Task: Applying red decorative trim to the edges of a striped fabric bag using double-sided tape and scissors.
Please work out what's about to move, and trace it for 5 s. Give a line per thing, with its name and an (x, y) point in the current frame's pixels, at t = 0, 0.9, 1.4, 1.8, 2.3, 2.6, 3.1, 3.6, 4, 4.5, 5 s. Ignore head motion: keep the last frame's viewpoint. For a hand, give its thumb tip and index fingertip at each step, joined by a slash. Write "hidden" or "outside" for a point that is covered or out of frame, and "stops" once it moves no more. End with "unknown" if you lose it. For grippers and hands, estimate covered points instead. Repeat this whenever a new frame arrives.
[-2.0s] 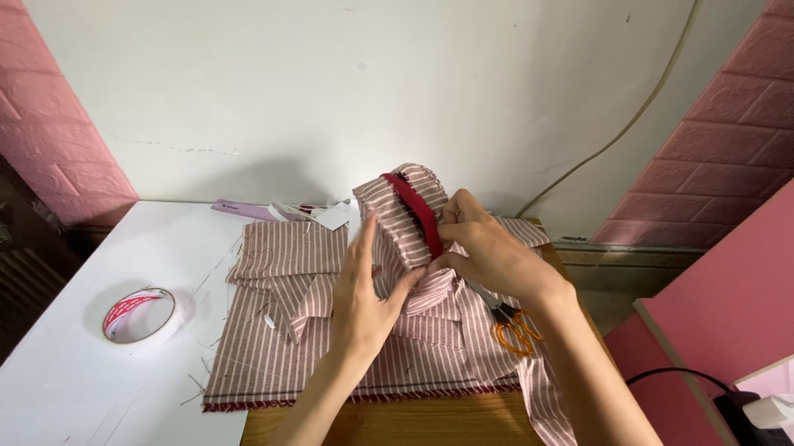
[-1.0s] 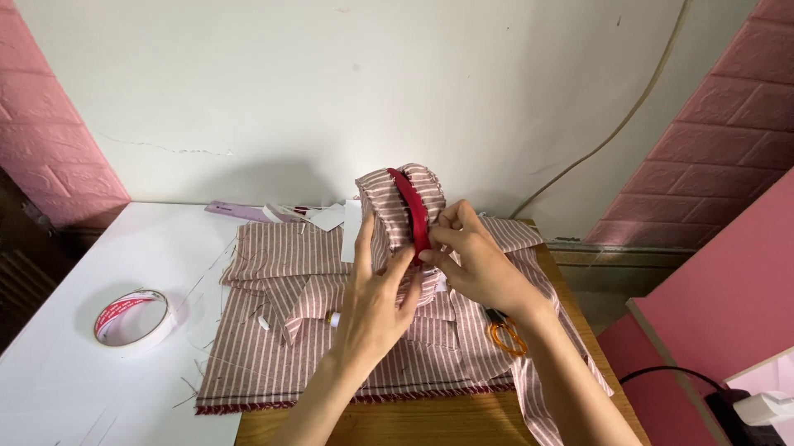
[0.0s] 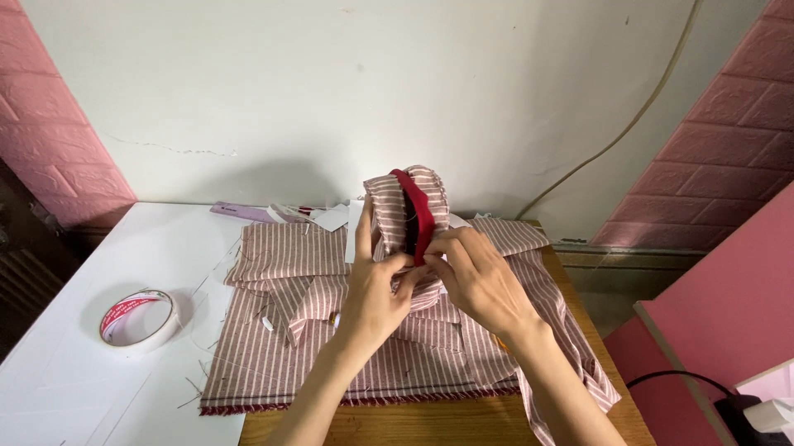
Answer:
striped fabric bag with red trim: (407, 227) (412, 237) (421, 239) (424, 248) (445, 281) (443, 289) (446, 300) (446, 295) (447, 293) (402, 230) (417, 218)
left hand: (423, 272)/(421, 267) (439, 248)/(433, 254) (432, 243)/(431, 244) (440, 282)/(437, 281) (478, 379)/(463, 389) (478, 403)/(466, 413) (405, 297)/(430, 241) (399, 270)/(413, 246) (404, 277)/(406, 259) (413, 266)/(410, 268) (391, 246)/(384, 236)
right hand: (429, 257)/(429, 252) (422, 212)/(420, 205) (428, 204)/(425, 201) (427, 191)/(429, 193) (443, 198)/(436, 209) (437, 205)/(432, 211) (428, 213)/(424, 217) (434, 220)/(432, 223) (421, 230)/(420, 223) (399, 237)/(399, 232) (400, 243)/(398, 235)

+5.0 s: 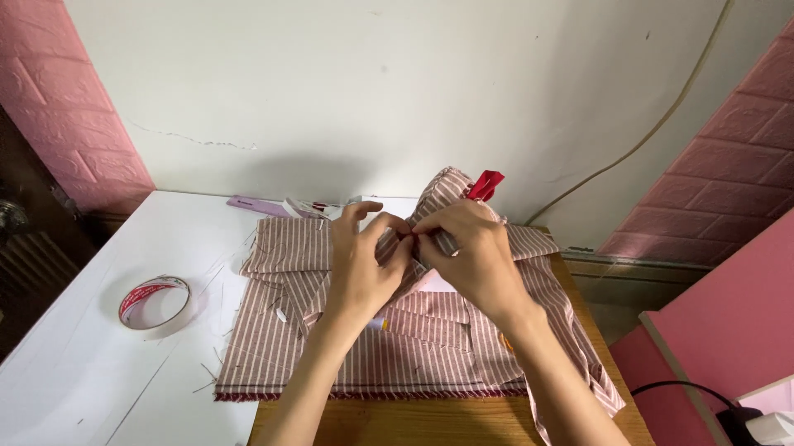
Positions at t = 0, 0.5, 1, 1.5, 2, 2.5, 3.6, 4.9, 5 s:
striped fabric bag with red trim: (437, 217) (425, 229) (422, 247) (414, 243) (405, 247) (400, 250) (390, 253) (399, 254) (399, 254)
left hand: (408, 243)/(402, 233) (405, 248)/(400, 244) (388, 286)/(389, 278) (418, 231)/(414, 231) (382, 232)/(379, 232) (378, 212)/(376, 213) (368, 292)/(366, 284) (313, 263)/(306, 244) (299, 295)/(295, 280)
right hand: (419, 241)/(418, 232) (419, 245)/(409, 240) (471, 193)/(501, 180) (436, 218)/(464, 207) (464, 190)/(497, 173) (473, 169)/(484, 164) (403, 231)/(385, 204) (451, 277)/(452, 195) (449, 258)/(452, 205)

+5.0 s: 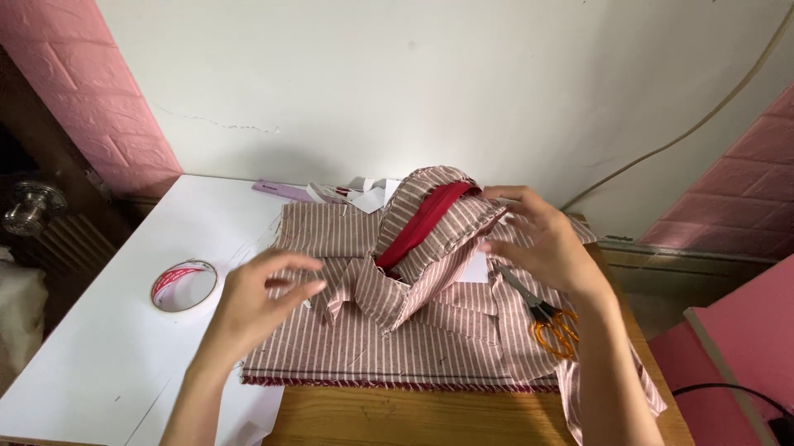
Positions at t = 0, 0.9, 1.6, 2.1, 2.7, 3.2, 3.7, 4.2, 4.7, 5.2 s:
striped fabric bag with red trim: (427, 243) (484, 213) (447, 229) stops
roll of double-sided tape: (186, 289) (186, 289) (186, 289) (186, 289) (183, 287) (188, 249) (236, 244) (219, 211) (378, 226) (396, 241)
left hand: (324, 284)/(320, 268) (211, 304)/(216, 289) (191, 317)/(193, 294) (222, 301)/(231, 287) (171, 320)/(186, 301) (161, 298)/(179, 284) (204, 288)/(234, 268) (212, 245)/(208, 228) (349, 267)/(354, 254) (367, 283)/(371, 266)
right hand: (480, 249)/(484, 193) (540, 167)/(557, 153) (480, 176)/(486, 158) unknown

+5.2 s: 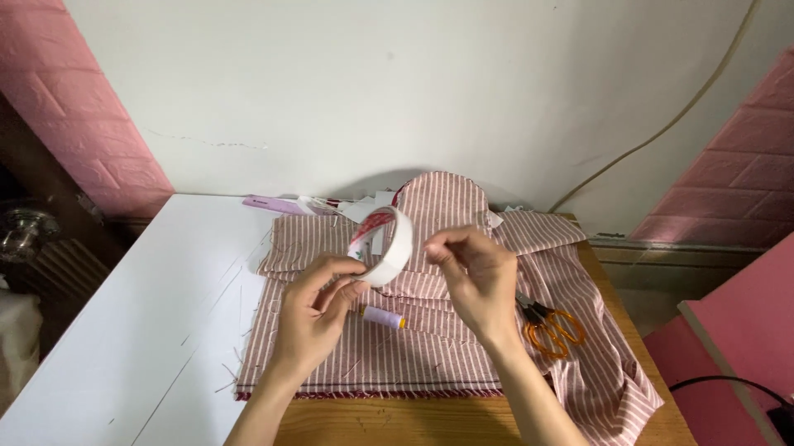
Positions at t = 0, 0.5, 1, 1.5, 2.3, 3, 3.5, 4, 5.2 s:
roll of double-sided tape: (380, 247) (297, 230) (357, 260) (331, 264) (364, 234) (375, 253) (357, 261) (365, 254) (347, 219)
strip of white tape: hidden hidden hidden (412, 258) (408, 274) hidden hidden (393, 281) hidden
left hand: (359, 290)/(362, 274) (315, 275)/(306, 258) (381, 292)/(376, 280) (370, 263)/(364, 267) (385, 268)/(383, 265) (399, 276)/(393, 267) (388, 290)/(380, 294) (390, 290)/(381, 278) (369, 255)/(363, 254)
right hand: (430, 249)/(429, 248) (346, 271)/(341, 256) (401, 274)/(394, 261) (464, 251)/(480, 209) (408, 268)/(403, 258) (413, 280)/(409, 276) (409, 293)/(399, 288) (399, 295)/(390, 285) (426, 299)/(439, 253)

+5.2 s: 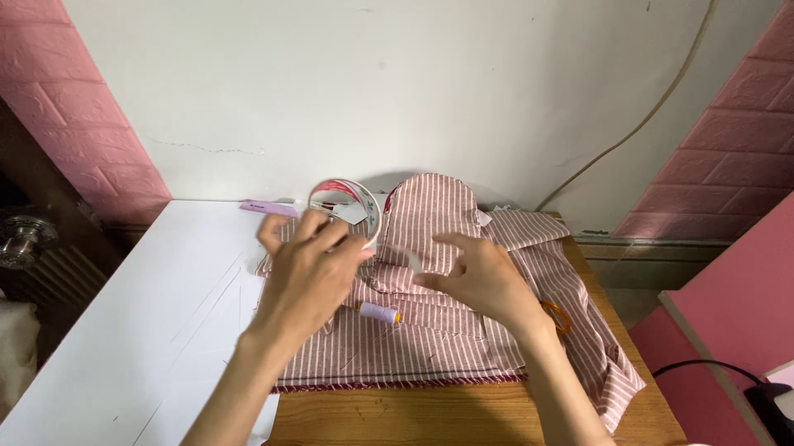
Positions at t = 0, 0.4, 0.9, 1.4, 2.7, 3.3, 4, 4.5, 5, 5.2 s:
roll of double-sided tape: (345, 214) (358, 208) (360, 226) (357, 229) (361, 213) (352, 198) (261, 289) stops
orange-handled scissors: (553, 316) (553, 316) (553, 316) (553, 316) (553, 316) (553, 316) (553, 316) (553, 316) (553, 316) (525, 303)
strip of white tape: hidden hidden hidden (420, 262) hidden hidden (456, 237) (447, 303) (439, 287) (388, 230)
left hand: (365, 250)/(360, 249) (369, 251)/(371, 251) (378, 262)/(384, 258) (379, 261)/(383, 256) (368, 253)/(385, 255) (378, 241)/(392, 239) (290, 309)/(274, 269) (455, 341)/(437, 281) (445, 332)/(430, 263) (402, 295)/(367, 219)
right hand: (420, 290)/(431, 248) (380, 260)/(384, 240) (397, 266)/(400, 269) (402, 266)/(398, 263) (402, 254)/(397, 256) (470, 208)/(449, 201) (490, 229)/(475, 193) (530, 184)/(451, 234) (510, 214)/(511, 215) (523, 316)/(528, 300)

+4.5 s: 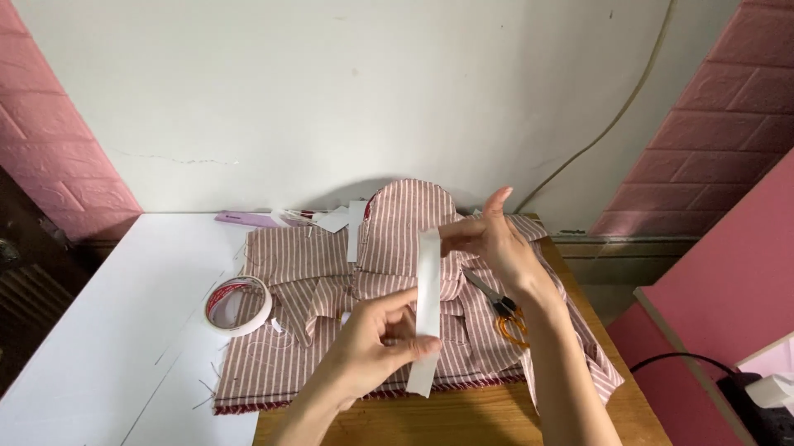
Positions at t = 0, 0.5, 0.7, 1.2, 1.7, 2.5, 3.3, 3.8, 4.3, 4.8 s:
orange-handled scissors: (505, 308) (505, 308) (503, 309) (536, 324) (470, 386) (429, 370) (426, 370) (434, 372) (424, 408) (424, 379)
strip of white tape: (427, 310) (418, 294) (364, 238) (348, 216) (370, 211) (384, 235) (385, 232) (393, 249) (369, 222) (394, 260)
left hand: (435, 349)/(417, 287) (423, 341)/(408, 270) (380, 304)/(344, 228) (371, 289)/(318, 198) (405, 295)/(351, 194) (403, 317)/(355, 228) (397, 297)/(357, 205) (388, 307)/(363, 222) (369, 258)/(340, 192) (391, 293)/(352, 221)
right hand: (503, 189)/(428, 240) (487, 218)/(488, 218) (504, 318)/(509, 302) (541, 340)/(555, 346) (474, 395)/(449, 407) (420, 394)/(411, 400) (418, 387)/(419, 412) (434, 409)/(425, 416) (432, 435)/(430, 428) (438, 415)/(410, 434)

